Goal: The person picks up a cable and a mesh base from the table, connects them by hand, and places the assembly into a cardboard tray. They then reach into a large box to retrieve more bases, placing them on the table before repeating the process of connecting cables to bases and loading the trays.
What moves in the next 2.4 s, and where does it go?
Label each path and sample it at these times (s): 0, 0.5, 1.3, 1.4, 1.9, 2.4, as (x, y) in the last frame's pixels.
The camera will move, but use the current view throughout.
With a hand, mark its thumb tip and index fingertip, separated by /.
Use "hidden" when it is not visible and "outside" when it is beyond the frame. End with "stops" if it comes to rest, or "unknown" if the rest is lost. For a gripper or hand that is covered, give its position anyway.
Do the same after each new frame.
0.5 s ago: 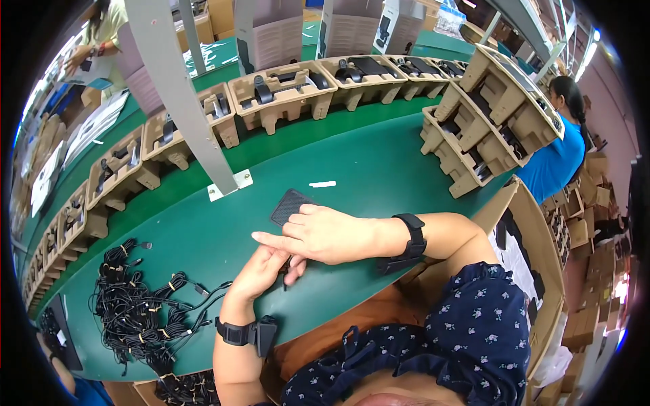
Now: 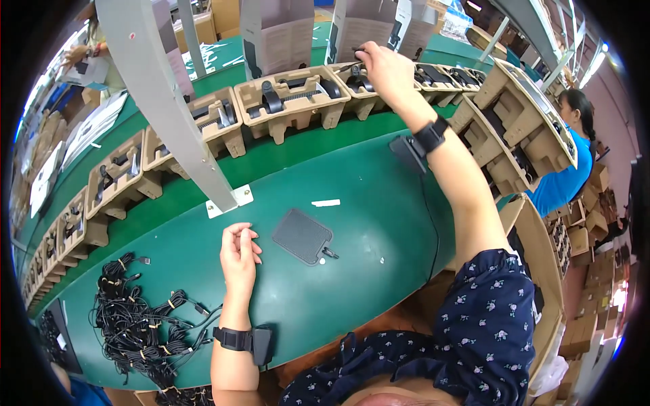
black rectangular mesh base: (302, 236) (302, 236) (302, 236) (302, 236) (297, 239) (320, 129)
right hand: (361, 55)/(367, 53) (344, 63)/(354, 64) (355, 75)/(356, 66) (340, 92)/(342, 80) (308, 261)/(286, 225) (321, 121)/(323, 109)

